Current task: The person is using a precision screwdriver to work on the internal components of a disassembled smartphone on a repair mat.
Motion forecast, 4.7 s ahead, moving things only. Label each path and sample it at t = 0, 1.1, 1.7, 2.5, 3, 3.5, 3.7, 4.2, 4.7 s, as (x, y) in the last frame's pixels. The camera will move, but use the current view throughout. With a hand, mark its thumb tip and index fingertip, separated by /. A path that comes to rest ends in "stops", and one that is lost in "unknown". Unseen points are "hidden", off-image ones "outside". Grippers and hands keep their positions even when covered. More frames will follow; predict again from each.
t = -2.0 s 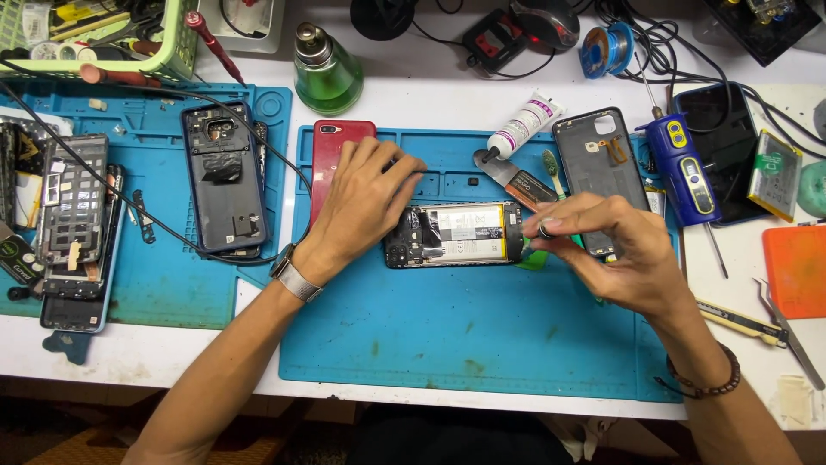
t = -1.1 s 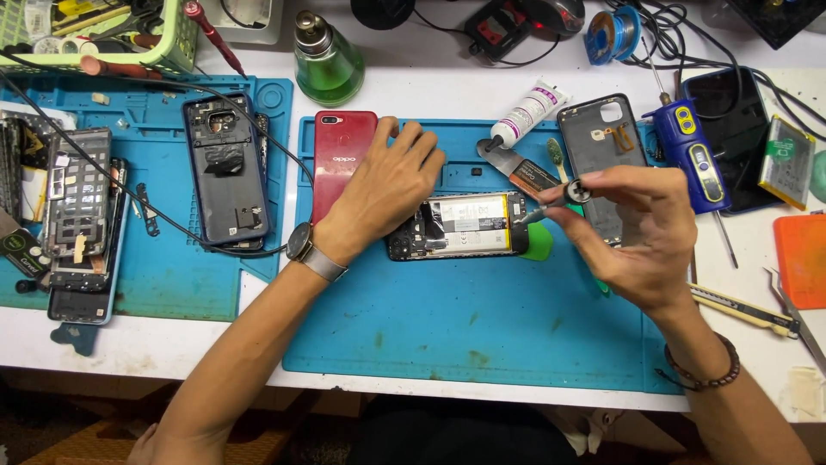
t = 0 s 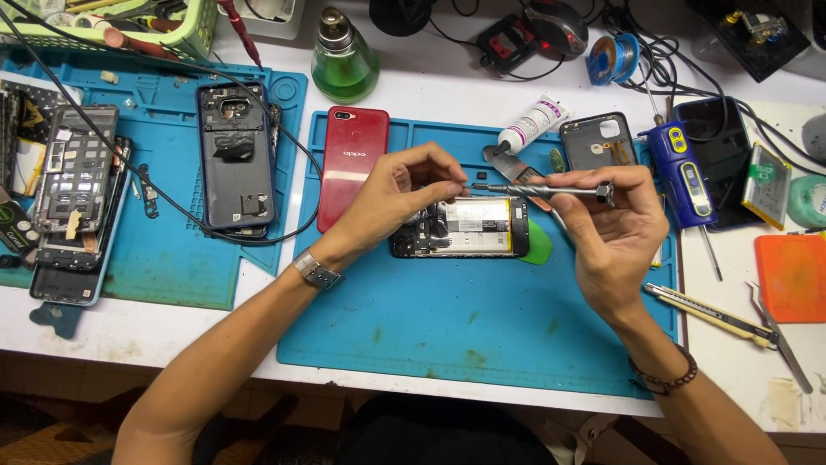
precision screwdriver: (539, 190) (539, 189) (542, 186) (545, 186) (515, 207) (472, 202) (457, 199) (451, 197) (454, 213)
opened smartphone with exposed battery: (460, 227) (460, 227) (460, 227) (460, 227) (473, 225) (479, 222) stops
left hand: (461, 188)/(462, 181) (460, 187)/(459, 177) (462, 185)/(462, 166) (439, 268)/(457, 163) (415, 253)/(459, 182) (424, 235)/(462, 170) (419, 233)/(459, 168) stops
right hand: (560, 193)/(585, 186) (558, 184)/(582, 182) (561, 180)/(580, 181) (554, 185)/(613, 149) (518, 211)/(555, 198) (475, 212)/(488, 192) (461, 211)/(469, 191) (449, 211)/(457, 196) (441, 229)/(460, 209)

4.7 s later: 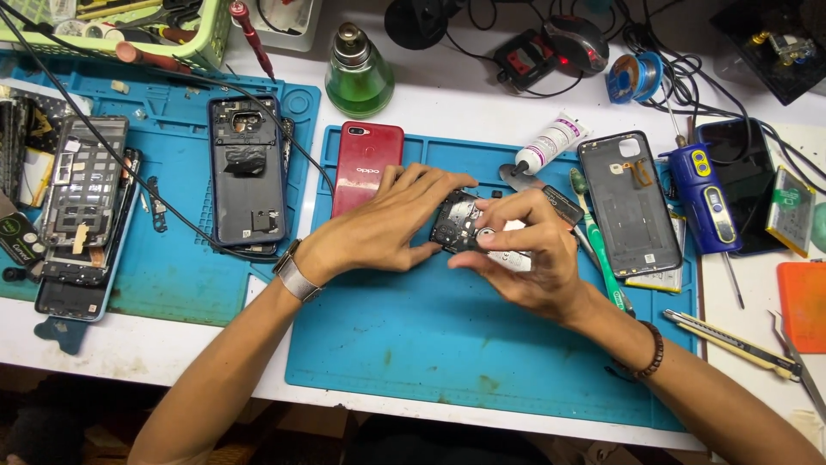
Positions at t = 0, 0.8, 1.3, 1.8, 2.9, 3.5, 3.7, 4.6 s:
precision screwdriver: (475, 239) (450, 239) (525, 158) (526, 166) (522, 167) (542, 155) (538, 157) (529, 172)
left hand: (434, 252)/(473, 185) (432, 256)/(469, 191) (453, 273)/(465, 196) (448, 200)/(458, 172) (453, 193)/(457, 190) (450, 171)/(456, 171) (449, 173)/(455, 174) (454, 180)/(455, 187)
right hand: (460, 253)/(482, 237) (455, 246)/(451, 233) (530, 152)/(542, 132) (536, 148)/(552, 132) (528, 152)/(551, 147) (562, 146)/(584, 141) (552, 150)/(575, 142) (528, 174)/(552, 163)

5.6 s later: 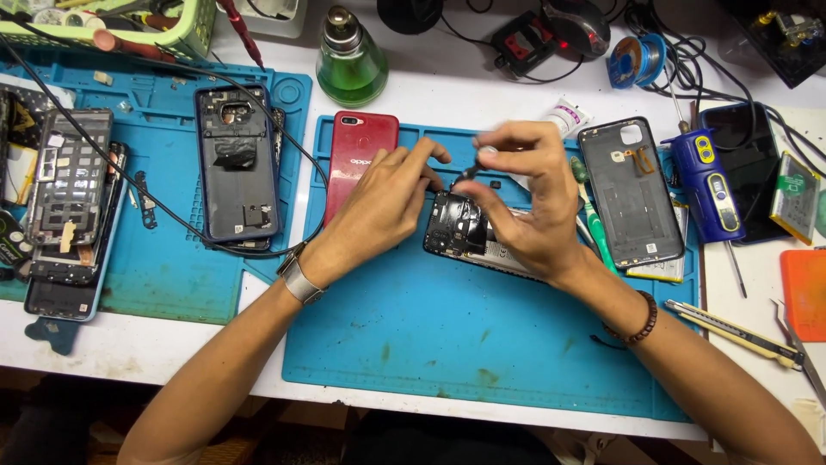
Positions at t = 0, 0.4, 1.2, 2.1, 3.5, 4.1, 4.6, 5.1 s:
precision screwdriver: (471, 171) (474, 165) (471, 176) (609, 178) (510, 202) (496, 199) (471, 209) (480, 204)
left hand: (423, 185)/(448, 162) (422, 183)/(449, 159) (424, 186)/(451, 167) (440, 193)/(452, 186) (447, 200)/(459, 192) (448, 202)/(458, 196) (470, 229)/(472, 206) (479, 230)/(467, 213)
right hand: (460, 180)/(487, 157) (464, 165)/(484, 149) (470, 176)/(483, 159) (625, 166)/(674, 143) (513, 207)/(539, 196) (497, 202)/(515, 190) (454, 236)/(469, 213) (479, 216)/(492, 200)

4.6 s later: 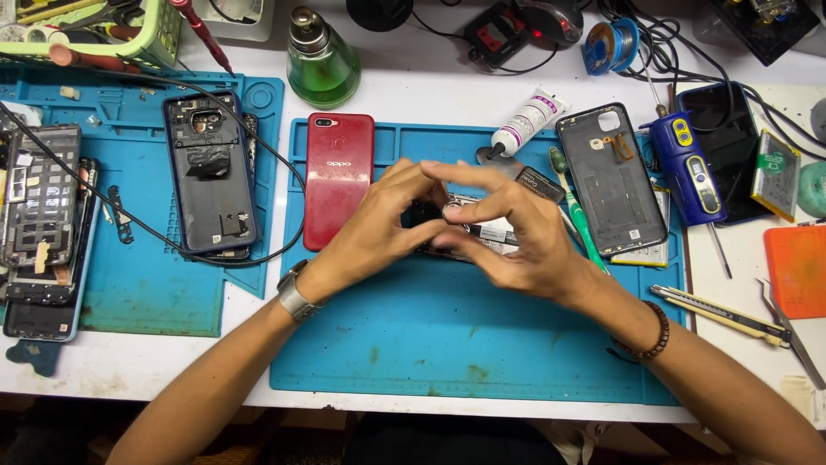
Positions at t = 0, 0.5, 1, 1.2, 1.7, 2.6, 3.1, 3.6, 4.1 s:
precision screwdriver: (447, 207) (455, 201) (458, 193) (468, 191) (577, 206) (613, 241) (601, 232) (572, 244) (571, 248)
left hand: (451, 226)/(451, 203) (460, 226)/(447, 209) (441, 233)/(440, 204) (440, 232)/(442, 204) (448, 232)/(444, 199) (450, 230)/(448, 196) (495, 258)/(488, 232) (498, 268)/(491, 251) (494, 261)/(491, 252)
right hand: (431, 235)/(445, 211) (456, 213)/(466, 196) (448, 222)/(467, 188) (474, 197)/(481, 173) (587, 214)/(630, 198) (616, 250)/(656, 241) (630, 229)/(689, 226) (598, 245)/(650, 239) (593, 248)/(633, 238)

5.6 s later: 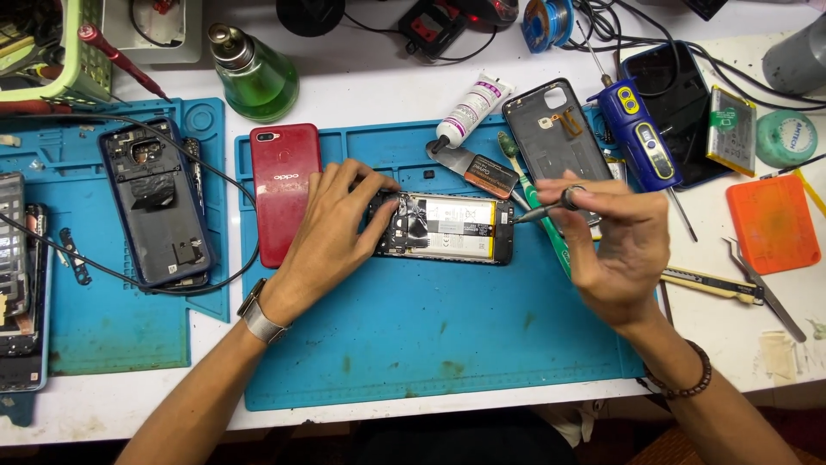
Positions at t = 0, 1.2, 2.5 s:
precision screwdriver: (547, 208) (538, 235) (524, 230)
left hand: (395, 204)/(397, 187) (394, 203)/(396, 187) (341, 206)/(376, 152)
right hand: (559, 212)/(587, 202) (519, 252)/(569, 230) (539, 233)/(553, 219)

